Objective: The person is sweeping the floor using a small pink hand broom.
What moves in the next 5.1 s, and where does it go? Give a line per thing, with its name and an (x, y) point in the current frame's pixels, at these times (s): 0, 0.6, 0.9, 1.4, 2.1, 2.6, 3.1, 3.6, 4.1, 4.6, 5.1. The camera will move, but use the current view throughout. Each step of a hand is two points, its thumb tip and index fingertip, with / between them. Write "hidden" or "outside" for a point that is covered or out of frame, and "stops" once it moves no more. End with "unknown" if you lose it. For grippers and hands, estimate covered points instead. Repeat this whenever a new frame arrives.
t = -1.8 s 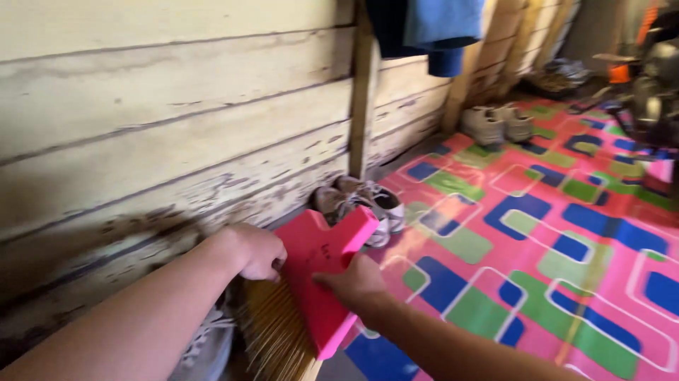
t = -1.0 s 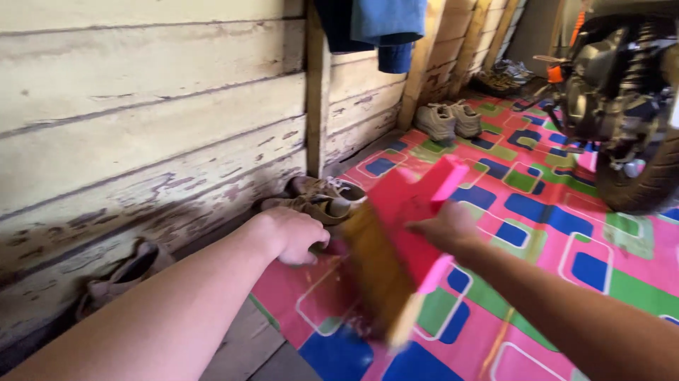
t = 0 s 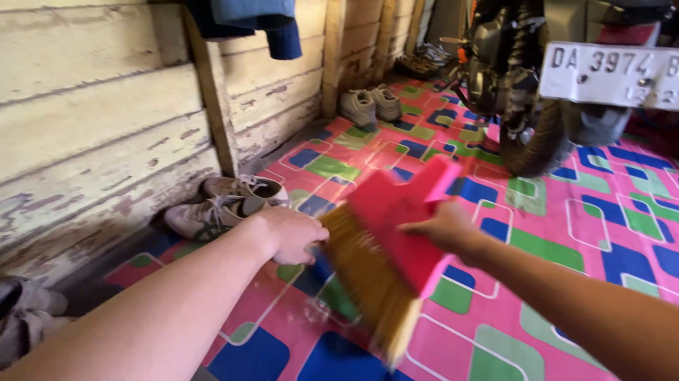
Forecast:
pink hand broom with yellow bristles: (395, 243) (471, 244) (467, 239) (477, 262) (489, 289) (550, 260) (496, 306) (515, 307) (507, 299) (673, 365) (581, 252)
left hand: (309, 264)/(321, 244) (326, 261)/(338, 242) (333, 260)/(346, 241) (347, 265)/(359, 242) (362, 263)/(374, 240) (383, 221)/(396, 199) (447, 296)/(445, 237) (495, 313)/(485, 270) (492, 295)/(470, 257) (654, 354)/(611, 311) (576, 257)/(555, 224)
right hand: (404, 229)/(415, 230) (471, 236)/(492, 226) (484, 232)/(496, 218) (499, 263)/(510, 242) (513, 279)/(507, 256) (559, 259)/(583, 239) (522, 301)/(514, 277) (548, 317)/(553, 281) outside/(668, 319) outside outside

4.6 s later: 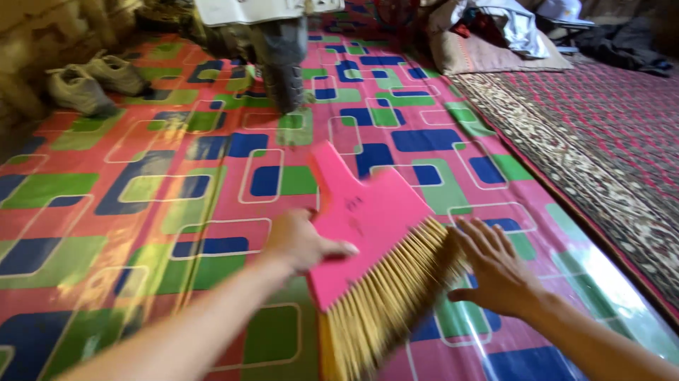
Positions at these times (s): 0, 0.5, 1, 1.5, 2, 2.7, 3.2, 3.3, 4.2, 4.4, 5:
pink hand broom with yellow bristles: (371, 249) (305, 177) (465, 242) (383, 176) (555, 265) (564, 234) (496, 172) (489, 159) (497, 179) (515, 198) (478, 186)
left hand: (353, 250)/(331, 223) (301, 185)/(275, 160) (457, 245)/(430, 224) (384, 182)/(353, 174) (548, 264)/(512, 245) (559, 231)/(521, 213) (499, 176)/(466, 159) (488, 163)/(464, 137) (484, 179)/(476, 149) (498, 192)/(489, 164) (416, 175)/(413, 138)
right hand: (449, 297)/(451, 222) (481, 327)/(488, 253) (495, 337)/(517, 268) (533, 345)/(573, 286) (618, 372)/(670, 344) (614, 324)/(663, 287) (610, 333)/(639, 282) (607, 329)/(632, 281) (549, 227)/(600, 150) (528, 201)/(533, 139) (475, 193)/(493, 165)

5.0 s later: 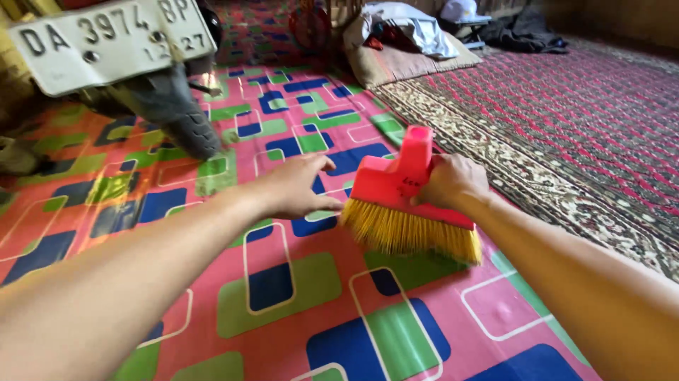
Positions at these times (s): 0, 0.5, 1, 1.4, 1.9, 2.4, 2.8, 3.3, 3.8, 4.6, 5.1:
pink hand broom with yellow bristles: (410, 199) (362, 242) (367, 200) (274, 273) (336, 208) (187, 341) (229, 293) (239, 254) (205, 308) outside (122, 303)
left hand: (339, 207)/(330, 167) (256, 240)/(269, 190) (171, 282)/(181, 231) (171, 287)/(175, 246) (129, 305)/(138, 259) (59, 346)/(94, 285) (53, 379)/(88, 325) outside/(73, 343) outside outside outside
right hand: (407, 207)/(420, 174) (372, 241)/(372, 195) (363, 210)/(389, 178) (283, 270)/(281, 239) (330, 214)/(356, 179) (187, 336)/(203, 290) (228, 299)/(247, 266) (232, 261)/(256, 217) (202, 307)/(228, 262) outside/(97, 356) (101, 297)/(146, 265)

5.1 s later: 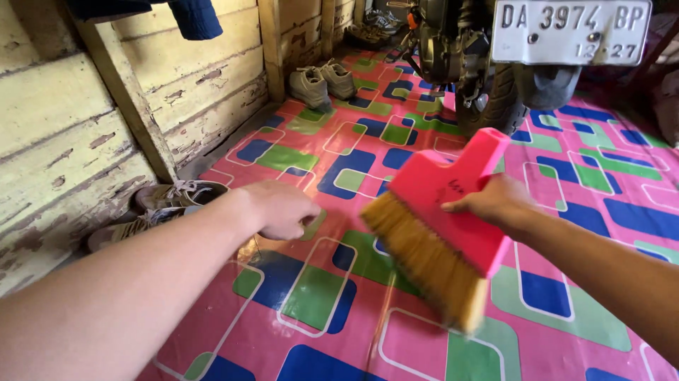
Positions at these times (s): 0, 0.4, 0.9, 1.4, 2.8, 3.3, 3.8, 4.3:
pink hand broom with yellow bristles: (446, 220) (327, 256) (355, 198) (221, 271) (413, 219) (400, 251) (468, 207) (430, 268)
left hand: (296, 231)/(301, 227) (269, 224)/(267, 218) (224, 219)/(220, 214) (230, 199)/(240, 163) (300, 231)/(310, 219) (339, 232)/(351, 223) (361, 242)/(371, 231) (358, 246)/(369, 238)
right hand: (446, 208)/(470, 204) (338, 244)/(353, 232) (349, 185)/(378, 174) (224, 259)/(231, 254) (410, 213)/(438, 206) (399, 235)/(408, 219) (465, 209)/(497, 193) (436, 257)/(438, 241)

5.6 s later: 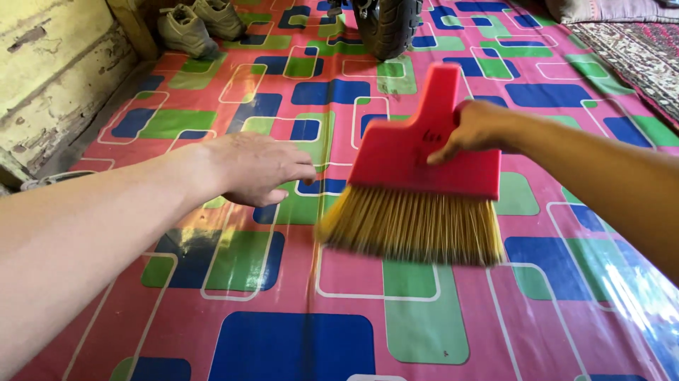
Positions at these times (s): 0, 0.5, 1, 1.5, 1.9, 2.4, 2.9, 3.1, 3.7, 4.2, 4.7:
pink hand broom with yellow bristles: (424, 171) (482, 140) (486, 188) (529, 140) (541, 192) (574, 148) (560, 173) (574, 140) (520, 94) (488, 75) (424, 108)
left hand: (281, 197)/(314, 177) (329, 183)/(353, 166) (375, 185)/(394, 168) (376, 188)/(391, 171) (389, 182)/(404, 166) (415, 181)/(432, 163) (442, 185)/(462, 168) (445, 177)/(458, 159) (452, 72)/(415, 67) (369, 79)/(385, 64) (341, 111)/(352, 102)
right hand: (435, 165)/(440, 146) (496, 130)/(500, 109) (502, 184)/(492, 168) (547, 135)/(538, 112) (565, 186)/(544, 172) (597, 144)/(596, 122) (579, 172)/(586, 154) (579, 139)/(598, 123) (526, 88)/(533, 54) (496, 67)/(509, 27) (440, 99)/(462, 71)

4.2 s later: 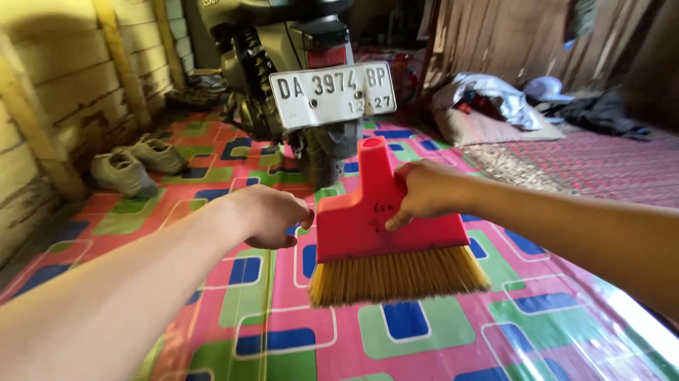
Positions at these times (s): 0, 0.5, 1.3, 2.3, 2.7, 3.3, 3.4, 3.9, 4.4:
pink hand broom with yellow bristles: (388, 233) (342, 262) (368, 255) (295, 243) (167, 302) (208, 243) (171, 256) (94, 297) (112, 240)
left hand: (288, 244)/(303, 226) (271, 262)/(282, 250) (232, 271)/(245, 259) (124, 292)/(134, 285) (94, 335)/(104, 323) (55, 312)/(66, 303) (83, 296)/(90, 287) (28, 323)/outside (95, 251)/(86, 229)
right hand: (391, 230)/(397, 193) (352, 258)/(369, 226) (371, 251)/(386, 241) (291, 238)/(319, 222) (161, 291)/(188, 280) (204, 235)/(221, 214) (174, 244)/(179, 231) (106, 277)/(100, 267) (130, 239)/(124, 213)

